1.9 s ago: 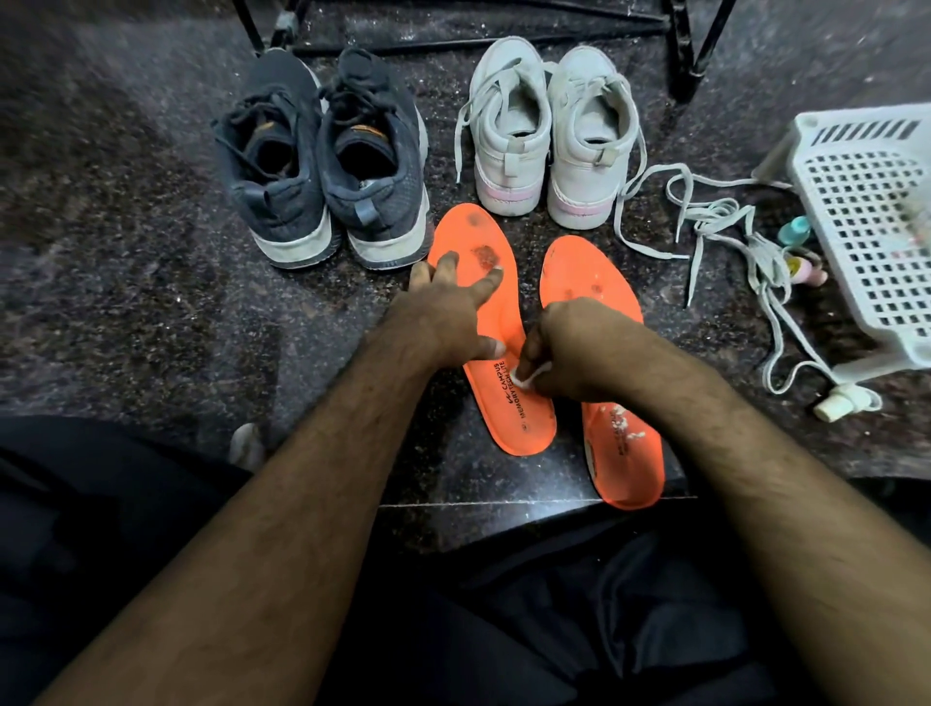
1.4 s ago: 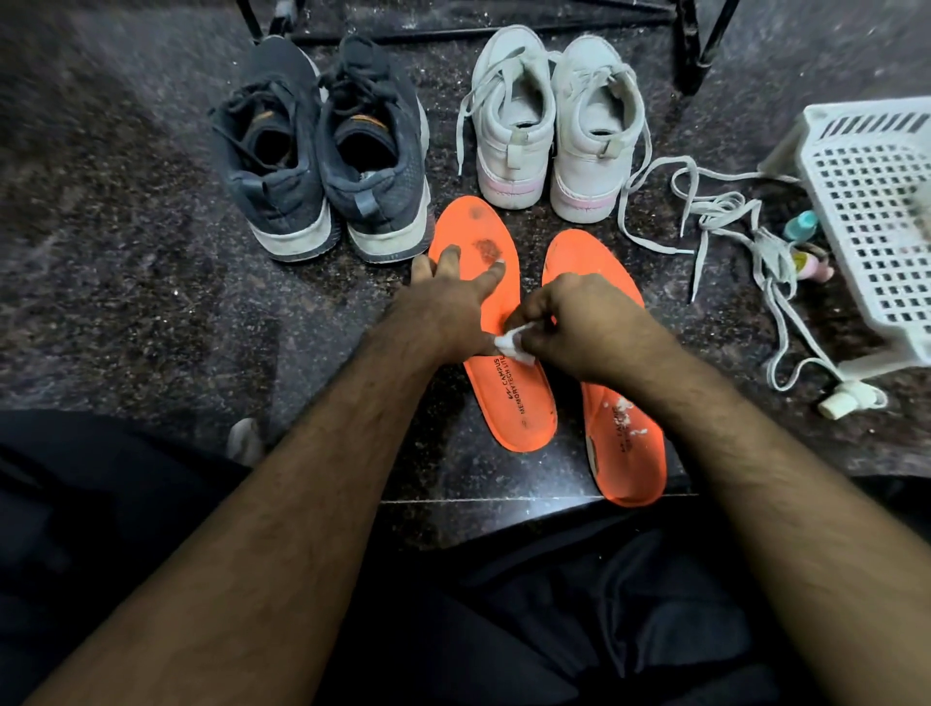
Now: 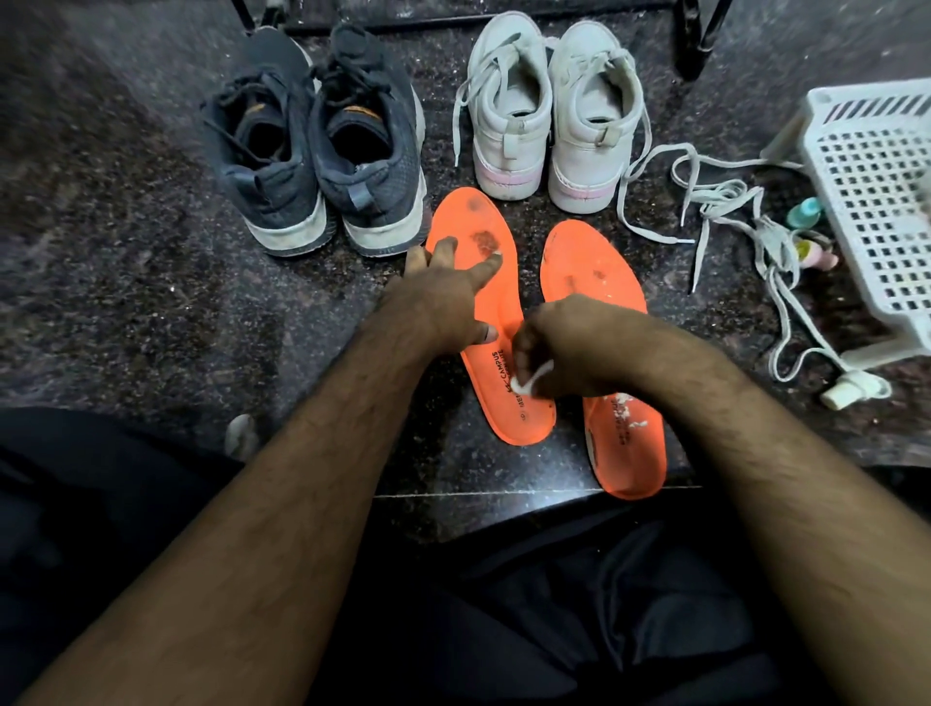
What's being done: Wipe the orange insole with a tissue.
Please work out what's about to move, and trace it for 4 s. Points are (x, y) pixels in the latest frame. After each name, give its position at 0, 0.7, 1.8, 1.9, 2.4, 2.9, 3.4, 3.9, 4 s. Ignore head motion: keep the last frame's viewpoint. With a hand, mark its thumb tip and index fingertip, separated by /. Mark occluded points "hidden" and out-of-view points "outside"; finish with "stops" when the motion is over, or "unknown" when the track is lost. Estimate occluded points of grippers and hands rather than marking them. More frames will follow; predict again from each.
crumpled white tissue: (528, 381) (527, 422) (533, 379) (519, 328) (521, 310) (523, 340) (549, 424) (518, 424) (551, 410)
right hand: (532, 387)/(526, 383) (532, 429)/(520, 421) (527, 381)/(524, 373) (506, 336)/(512, 330) (510, 320)/(510, 316) (514, 349)/(516, 346) (549, 422)/(537, 423) (532, 429)/(509, 430) (559, 416)/(539, 415)

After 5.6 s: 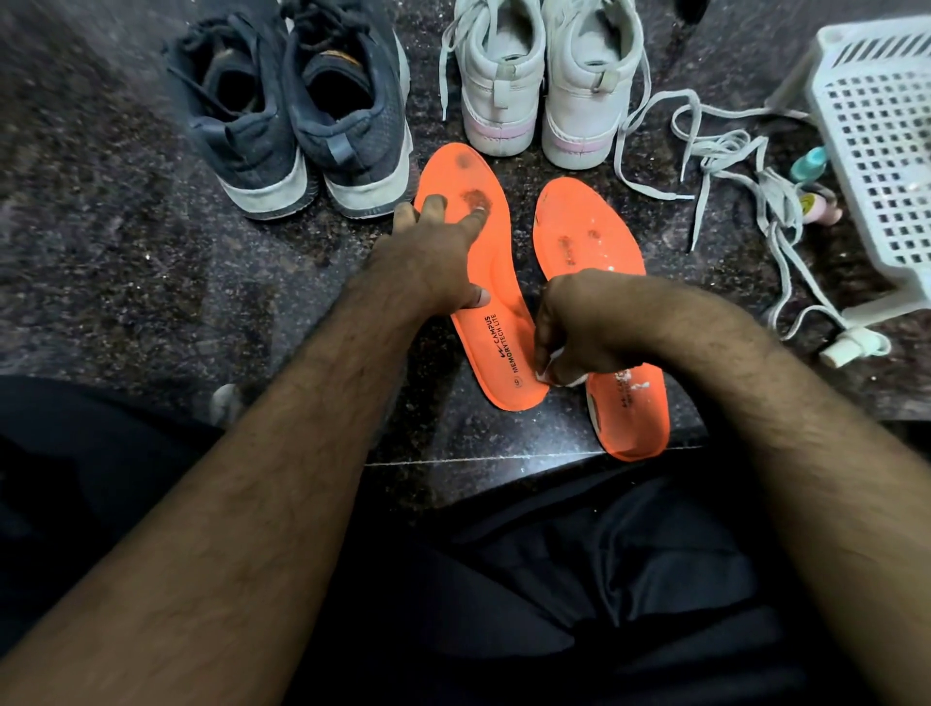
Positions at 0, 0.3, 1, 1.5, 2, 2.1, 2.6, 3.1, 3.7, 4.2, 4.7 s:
orange insole: (482, 277) (482, 277) (482, 277) (482, 277) (483, 280) (482, 281) (488, 295) (498, 312) (526, 329) (510, 337) (478, 344)
crumpled white tissue: hidden (566, 378) (569, 391) (535, 350) (493, 328) (503, 376) (502, 367) (501, 358) (523, 251) (494, 297) (483, 307)
left hand: (485, 297)/(479, 202) (482, 298)/(474, 200) (483, 300)/(477, 205) (486, 295)/(478, 201) (478, 285)/(481, 201) (478, 287)/(479, 202) (478, 296)/(486, 213) (455, 297)/(494, 230) (451, 273)/(506, 233) (456, 260)/(505, 224) (478, 304)/(496, 212)

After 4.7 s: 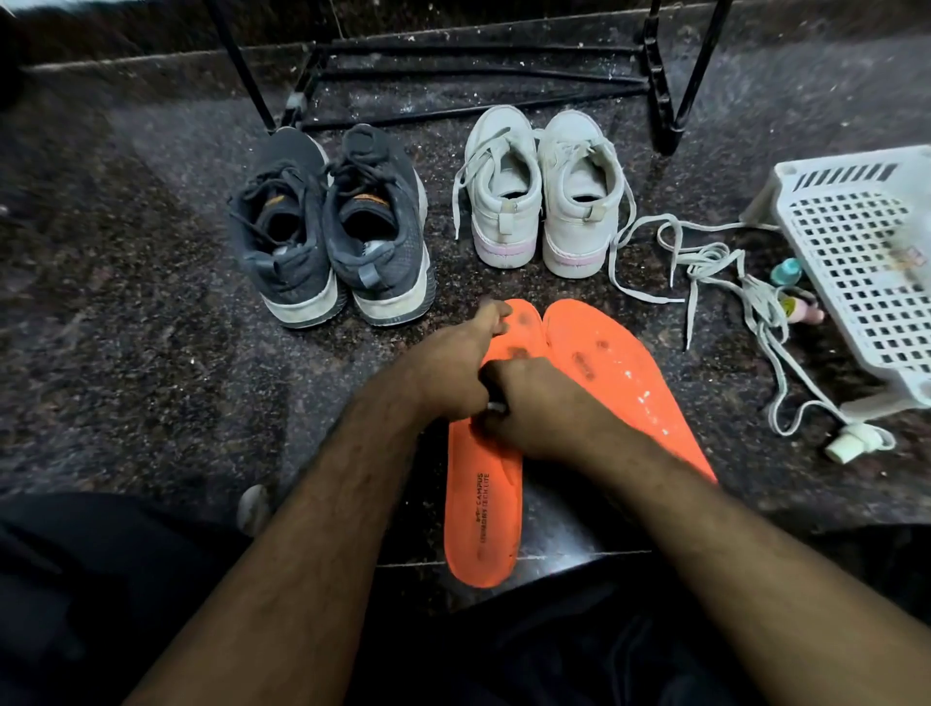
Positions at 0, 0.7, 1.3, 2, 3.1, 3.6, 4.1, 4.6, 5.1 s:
orange insole: (490, 440) (465, 476) (447, 450) (398, 398) stops
orange insole with white flecks: (643, 412) (643, 412) (643, 412) (643, 412) (541, 449) (532, 449) (525, 450) stops
crumpled white tissue: (495, 406) (548, 330) (542, 335) (644, 372) (544, 354) (545, 376) (545, 402) (551, 362) (570, 364)
left hand: (489, 403)/(504, 319) (513, 415)/(496, 336) (505, 395)/(502, 312) (546, 377)/(543, 332) (536, 440)/(519, 338) (538, 436)/(523, 336) (539, 436)/(521, 335) (537, 432)/(520, 332) (529, 372)/(518, 336)
right hand: (488, 410)/(488, 408) (549, 332)/(550, 321) (546, 335)/(550, 323) (641, 355)/(652, 344) (542, 357)/(537, 349) (537, 381)/(536, 373) (537, 403)/(529, 387) (550, 366)/(529, 352) (575, 368)/(556, 368)

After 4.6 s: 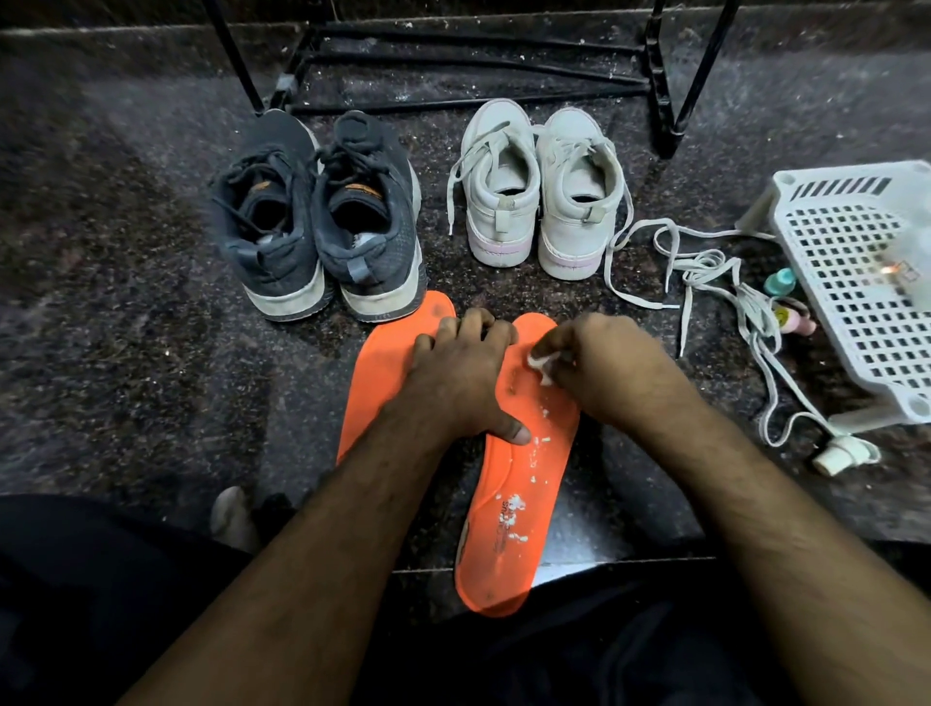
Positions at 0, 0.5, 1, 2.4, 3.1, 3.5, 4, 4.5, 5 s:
orange insole with white flecks: (518, 461) (512, 467) (509, 468) (492, 471) (493, 472) (496, 459) (521, 451) (529, 444) (552, 433)
crumpled white tissue: (544, 365) (564, 368) (554, 375) (573, 328) (545, 369) (547, 377) (562, 339) (548, 345) (543, 349)
left hand: (528, 438)/(513, 334) (521, 375)/(511, 338) (520, 375)/(514, 335) (521, 379)/(527, 323) (521, 377)/(520, 314) (503, 363)/(511, 295) (493, 364)/(531, 335) (501, 385)/(530, 329) (515, 387)/(534, 320)
right hand: (543, 370)/(522, 355) (568, 373)/(549, 372) (555, 377)/(541, 374) (573, 331)/(571, 321) (548, 366)/(555, 353) (539, 373)/(560, 354) (560, 335)/(566, 327) (544, 342)/(558, 334) (543, 340)/(548, 332)

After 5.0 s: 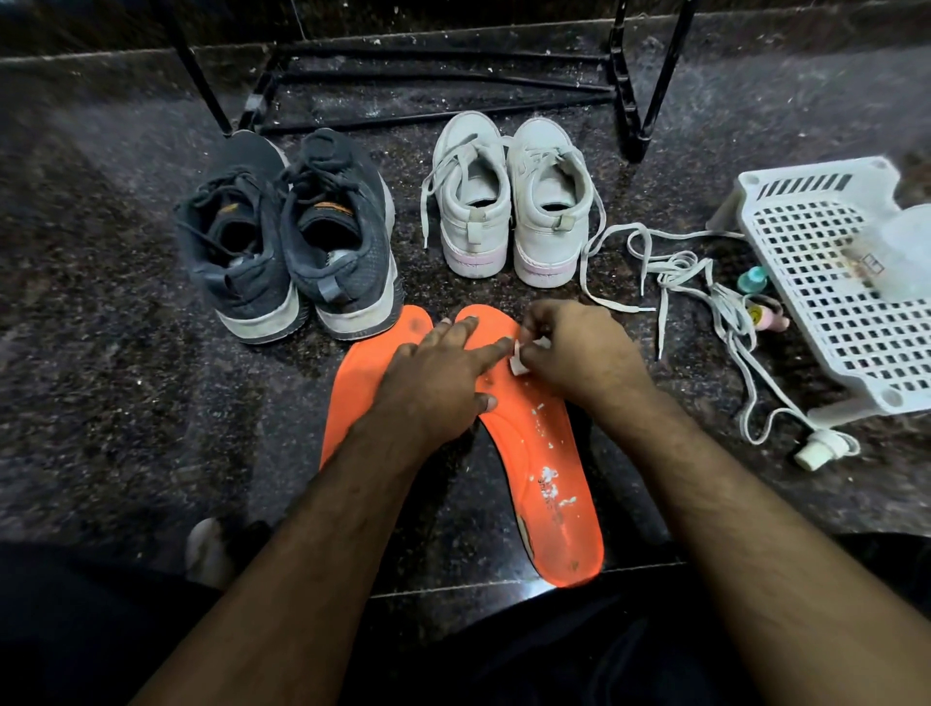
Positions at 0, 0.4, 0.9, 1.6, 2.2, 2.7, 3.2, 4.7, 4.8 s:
orange insole with white flecks: (534, 443) (533, 442) (526, 446) (529, 444) (529, 444) (531, 442) (531, 438) (528, 422) (527, 424)
crumpled white tissue: (522, 358) (521, 362) (535, 359) (532, 357) (492, 400) (506, 394) (525, 368) (527, 337) (508, 369)
left hand: (496, 397)/(512, 330) (499, 406)/(513, 333) (493, 410)/(511, 335) (495, 410)/(509, 333) (498, 423)/(502, 341) (503, 435)/(506, 335) (503, 431)/(507, 331) (497, 416)/(498, 322) (498, 417)/(497, 323)
right hand: (522, 350)/(526, 341) (514, 371)/(527, 340) (527, 364)/(533, 350) (521, 365)/(536, 346) (492, 410)/(490, 397) (503, 402)/(501, 385) (515, 381)/(519, 367) (523, 341)/(521, 322) (506, 381)/(497, 365)

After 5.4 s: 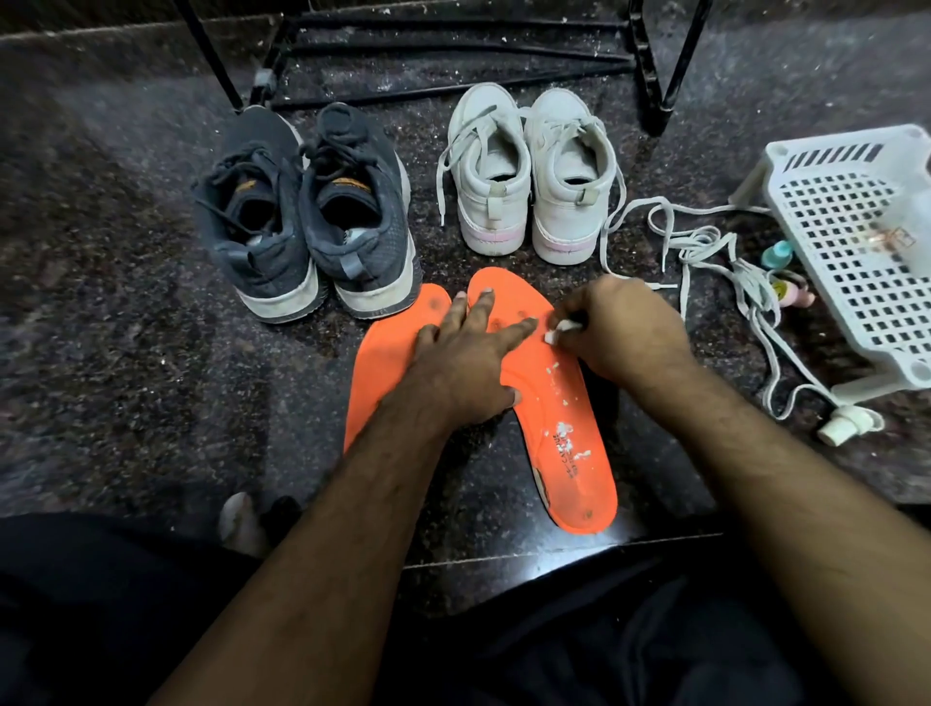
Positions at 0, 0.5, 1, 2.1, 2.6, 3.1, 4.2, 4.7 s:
orange insole with white flecks: (550, 399) (548, 401) (547, 397) (543, 394) (541, 398) (535, 388) stops
crumpled white tissue: (559, 332) (528, 376) (548, 343) (558, 329) (538, 354) (561, 325) (564, 341) (533, 389)
left hand: (517, 393)/(533, 311) (518, 390)/(533, 311) (516, 390)/(531, 308) (513, 388)/(525, 304) (513, 387)/(524, 304) (505, 371)/(530, 302) (527, 415)/(528, 304) (522, 416)/(525, 303)
right hand: (544, 336)/(553, 319) (526, 379)/(521, 361) (532, 352)/(538, 332) (543, 334)/(551, 320) (535, 358)/(529, 342) (554, 329)/(551, 312) (557, 344)/(568, 325) (533, 392)/(531, 381)

